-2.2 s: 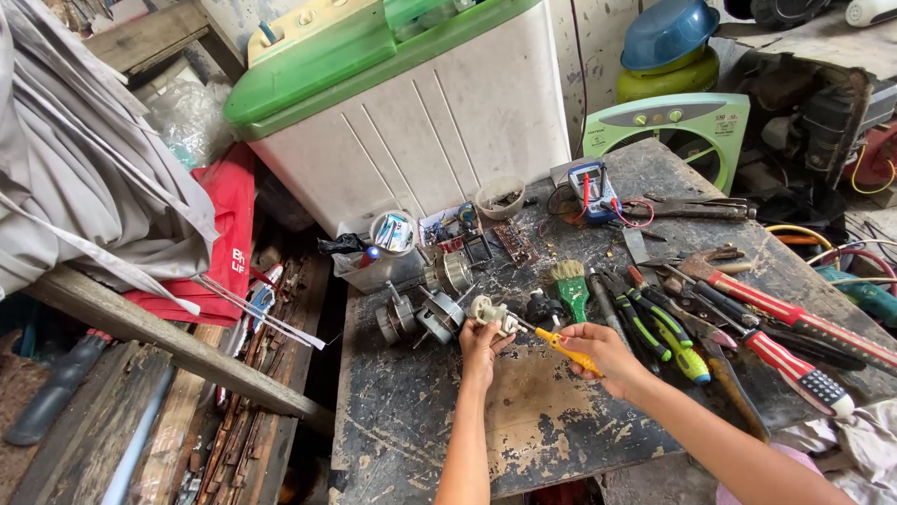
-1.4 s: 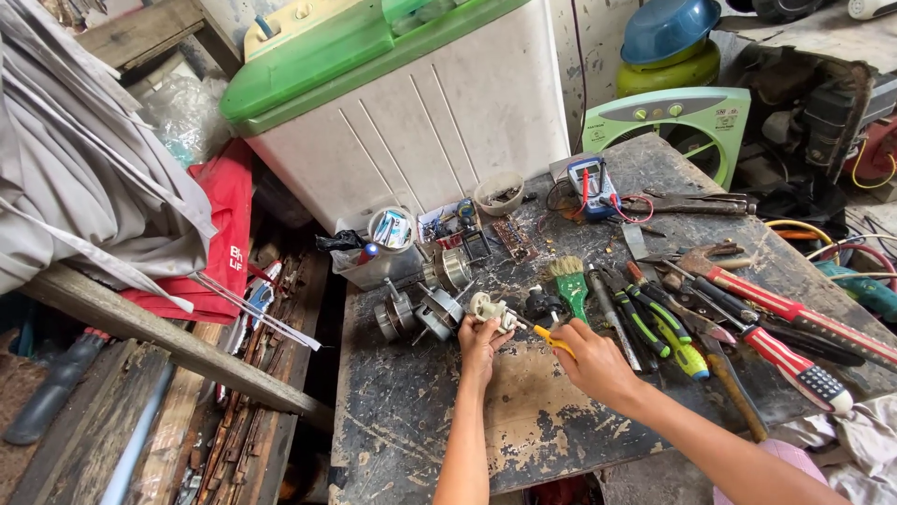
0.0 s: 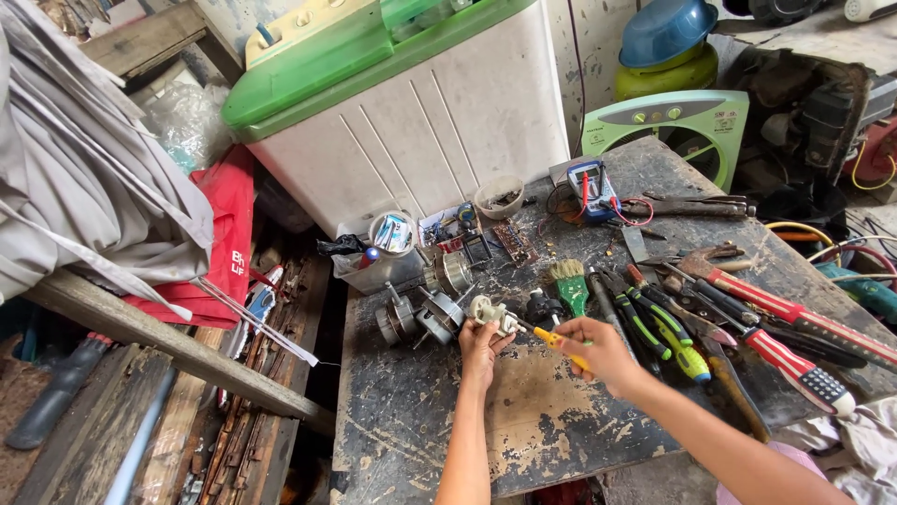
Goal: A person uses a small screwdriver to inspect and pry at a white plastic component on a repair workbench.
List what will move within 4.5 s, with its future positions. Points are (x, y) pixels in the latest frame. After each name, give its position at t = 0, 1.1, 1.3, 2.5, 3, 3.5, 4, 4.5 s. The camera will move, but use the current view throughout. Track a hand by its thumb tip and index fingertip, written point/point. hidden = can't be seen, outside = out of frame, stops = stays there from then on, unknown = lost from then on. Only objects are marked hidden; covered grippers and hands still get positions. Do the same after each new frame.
left hand: (498, 316)/(489, 315) (497, 316)/(488, 316) (498, 316)/(488, 315) (499, 317)/(487, 319) (500, 318)/(489, 316) (500, 317)/(488, 318) (497, 314)/(490, 321) (481, 309)/(491, 319)

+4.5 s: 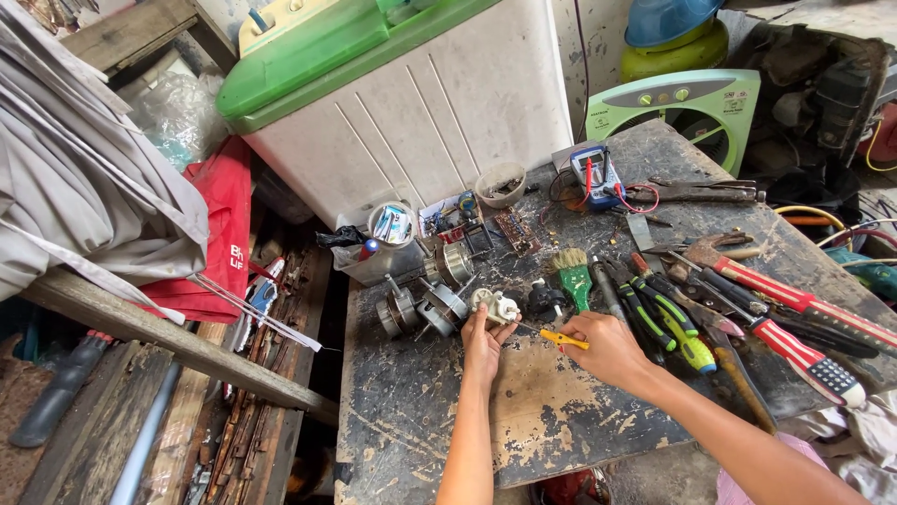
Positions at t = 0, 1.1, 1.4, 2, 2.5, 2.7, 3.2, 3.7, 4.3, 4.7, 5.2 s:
yellow-handled screwdriver: (559, 338) (554, 345) (555, 345) (551, 347) (555, 346) (554, 346) (554, 349) (555, 348) (566, 316) (562, 322) (554, 321)
right hand: (563, 347)/(561, 338) (563, 351)/(560, 343) (558, 359)/(556, 351) (558, 360)/(556, 356) (562, 356)/(556, 349) (556, 358)/(556, 344) (557, 359)/(556, 355) (558, 359)/(558, 354) (576, 326)/(568, 306) (575, 336)/(565, 320) (571, 338)/(559, 337)

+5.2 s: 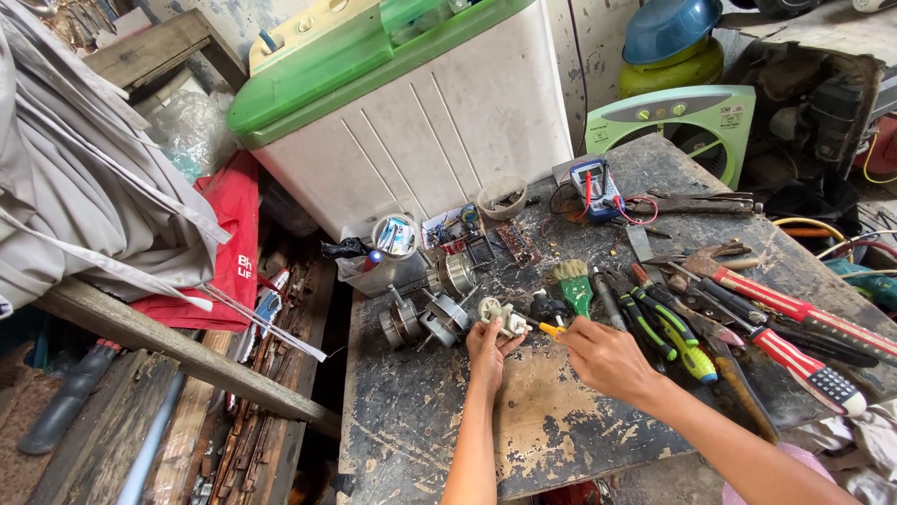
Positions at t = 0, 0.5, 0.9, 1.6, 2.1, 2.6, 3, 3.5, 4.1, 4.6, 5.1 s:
right hand: (572, 347)/(560, 347) (574, 338)/(573, 332) (570, 347)/(568, 333) (577, 335)/(574, 328) (568, 349)/(564, 333) (561, 356)/(556, 350) (567, 342)/(570, 334) (574, 338)/(575, 334) (572, 338)/(575, 335) (573, 339)/(574, 335) (566, 352)/(559, 348)

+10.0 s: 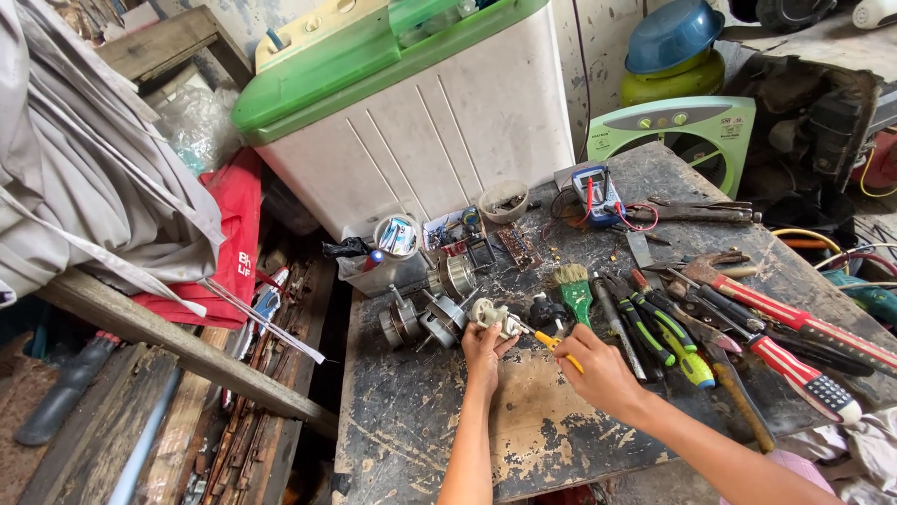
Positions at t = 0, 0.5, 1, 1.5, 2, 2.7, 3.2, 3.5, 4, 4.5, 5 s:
left hand: (497, 323)/(491, 318) (499, 316)/(491, 321) (500, 317)/(492, 321) (498, 317)/(491, 322) (498, 317)/(490, 320) (496, 316)/(489, 322) (494, 316)/(492, 324) (481, 317)/(499, 321) (476, 323)/(498, 314) (473, 326)/(493, 311) (496, 323)/(482, 318)
right hand: (560, 358)/(559, 358) (569, 349)/(569, 342) (569, 341)/(572, 338) (570, 346)/(571, 339) (560, 356)/(557, 351) (566, 343)/(568, 336) (566, 345)/(563, 342) (565, 345)/(559, 339) (555, 370)/(547, 357) (557, 361)/(547, 345) (561, 360)/(550, 342)

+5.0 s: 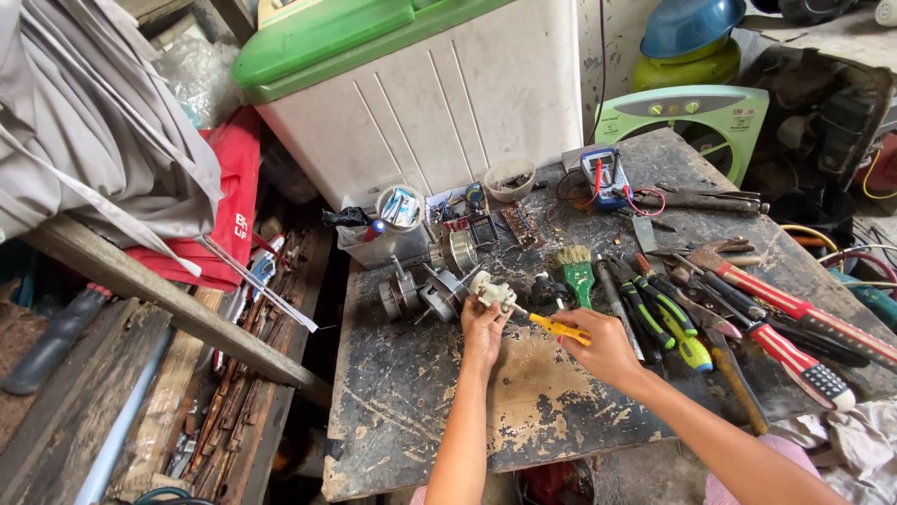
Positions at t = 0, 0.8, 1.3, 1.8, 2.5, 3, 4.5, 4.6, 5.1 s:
white plastic component: (492, 293) (498, 297) (498, 297) (500, 302) (504, 301) (510, 299) stops
yellow-handled screwdriver: (552, 327) (565, 302) (575, 299) (579, 288) (577, 289) (556, 316) (584, 288) stops
left hand: (498, 298)/(483, 293) (496, 299)/(488, 285) (483, 297)/(490, 284) (497, 299)/(498, 292) (493, 297)/(498, 291) (497, 297)/(497, 292) (508, 301)/(501, 295) stops
right hand: (562, 336)/(552, 318) (582, 307)/(583, 289) (589, 294)/(597, 280) (602, 279)/(605, 271) (599, 282)/(603, 270) (554, 327)/(559, 311) (609, 276)/(611, 271) stops

